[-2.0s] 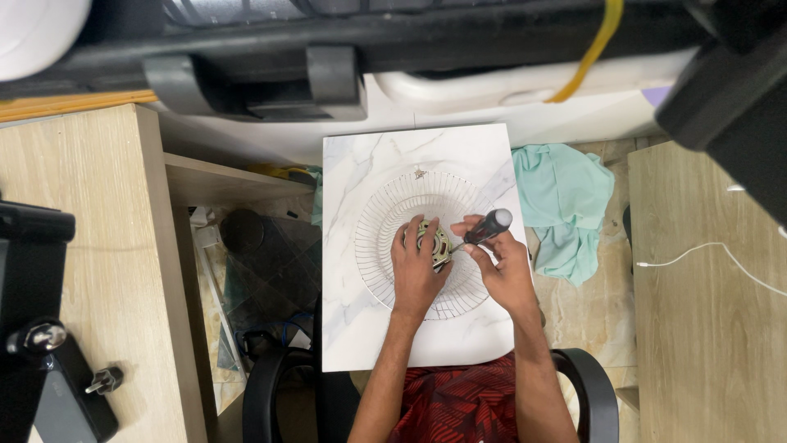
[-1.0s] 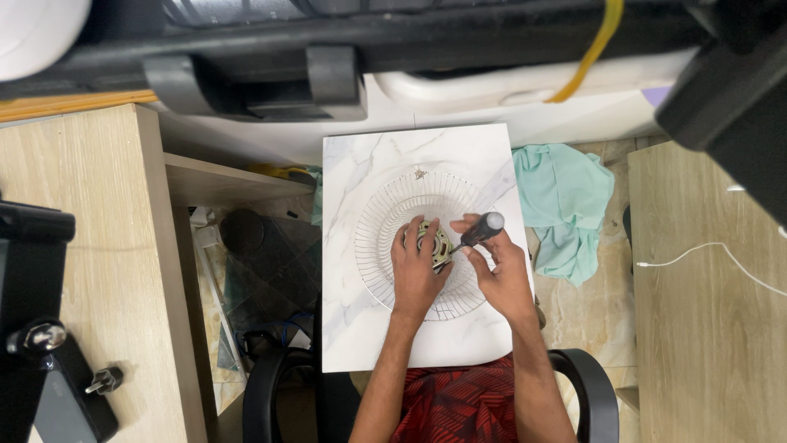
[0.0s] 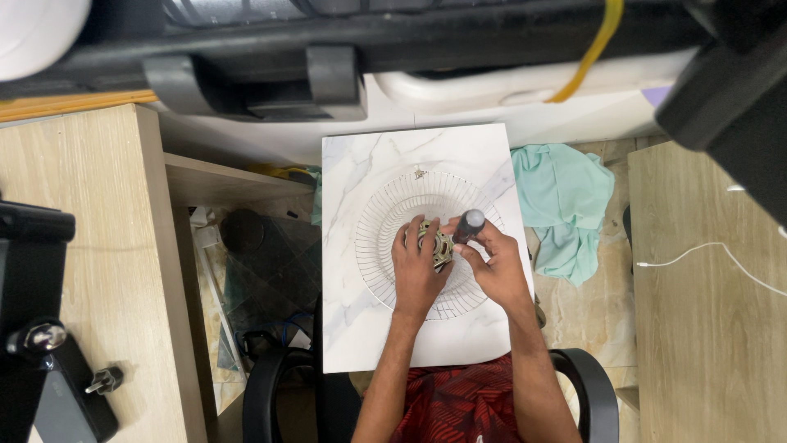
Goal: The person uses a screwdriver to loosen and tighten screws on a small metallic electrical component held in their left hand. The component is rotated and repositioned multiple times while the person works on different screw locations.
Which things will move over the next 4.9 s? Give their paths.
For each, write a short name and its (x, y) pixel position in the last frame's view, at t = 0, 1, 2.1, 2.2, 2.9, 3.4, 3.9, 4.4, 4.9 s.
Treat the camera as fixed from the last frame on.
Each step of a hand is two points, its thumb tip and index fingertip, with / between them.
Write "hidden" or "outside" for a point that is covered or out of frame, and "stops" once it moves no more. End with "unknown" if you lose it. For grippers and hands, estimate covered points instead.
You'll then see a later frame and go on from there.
black-handled screwdriver: (466, 229) (478, 222) (480, 230) (478, 234) (482, 236) (465, 239) (457, 227) (454, 228) (465, 222)
right hand: (452, 249)/(452, 224) (456, 247)/(467, 213) (464, 246)/(463, 220) (455, 245)/(470, 224) (460, 245)/(474, 225) (447, 252)/(459, 230) (505, 232)/(496, 231) (496, 268)/(497, 259) (452, 243)/(461, 220)

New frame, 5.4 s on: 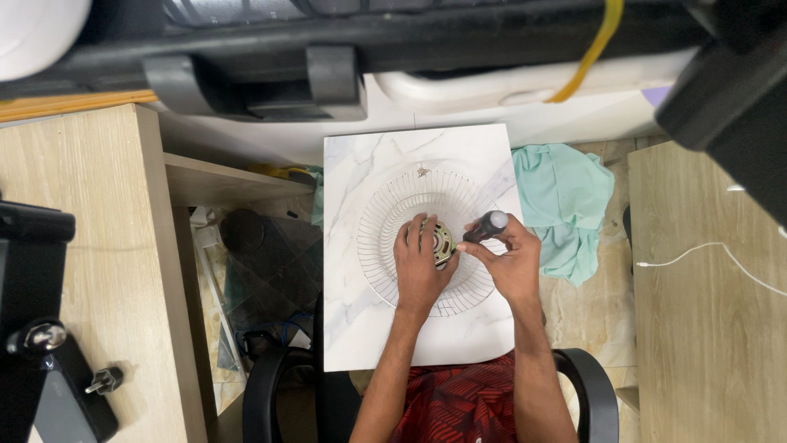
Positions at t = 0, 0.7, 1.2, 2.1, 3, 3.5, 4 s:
black-handled screwdriver: (482, 229) (473, 230) (479, 223) (483, 232) (480, 211) (482, 207) (471, 212)
right hand: (461, 244)/(474, 224) (454, 243)/(467, 224) (459, 247)/(465, 215) (456, 239)/(465, 223) (456, 227)/(469, 203) (458, 228)/(469, 197) (457, 229)/(463, 206)

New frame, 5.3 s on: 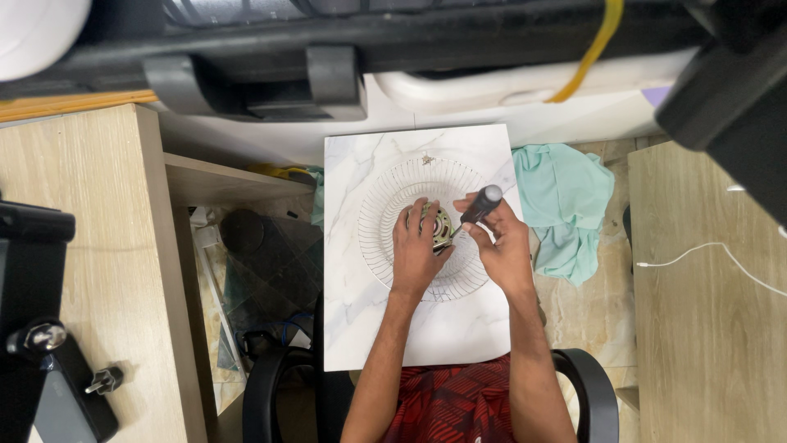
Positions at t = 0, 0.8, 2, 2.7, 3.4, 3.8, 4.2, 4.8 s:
black-handled screwdriver: (478, 208) (480, 217) (488, 215) (486, 223) (483, 223) (492, 219) (497, 214) (487, 219)
right hand: (463, 229)/(467, 199) (459, 228)/(475, 208) (469, 228)/(476, 203) (467, 232)/(474, 214) (460, 234)/(475, 213) (463, 233)/(479, 210) (469, 232)/(484, 202) (462, 233)/(478, 211)

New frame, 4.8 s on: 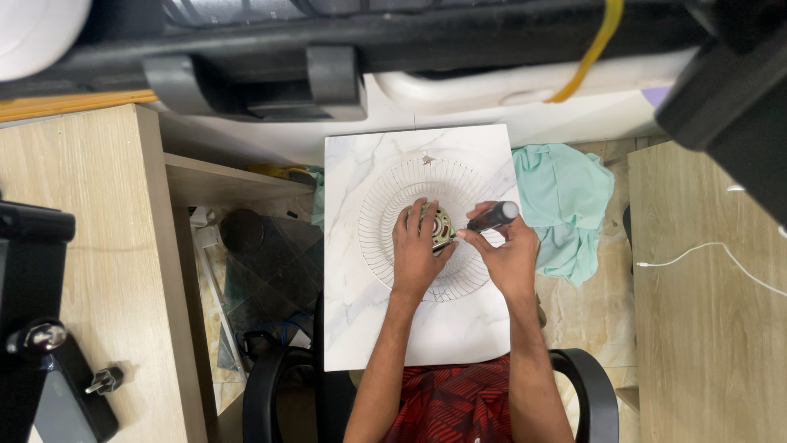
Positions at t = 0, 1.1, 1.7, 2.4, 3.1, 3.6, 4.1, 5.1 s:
right hand: (462, 233)/(479, 211) (473, 230)/(486, 198) (467, 231)/(488, 197) (456, 231)/(474, 199) (458, 231)/(477, 196) (467, 230)/(470, 205) stops

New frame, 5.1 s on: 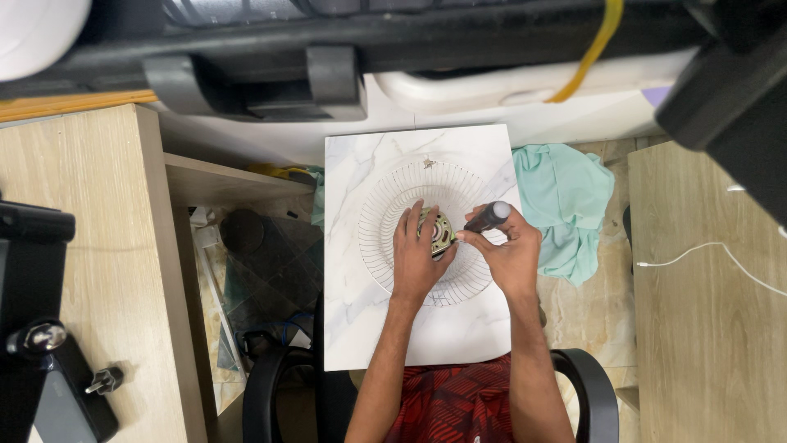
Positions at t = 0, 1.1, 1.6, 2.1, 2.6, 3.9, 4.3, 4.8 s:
left hand: (454, 247)/(434, 208) (457, 238)/(439, 202) (457, 237)/(438, 200) (451, 256)/(431, 214) (452, 257)/(412, 210) (438, 254)/(398, 215) stops

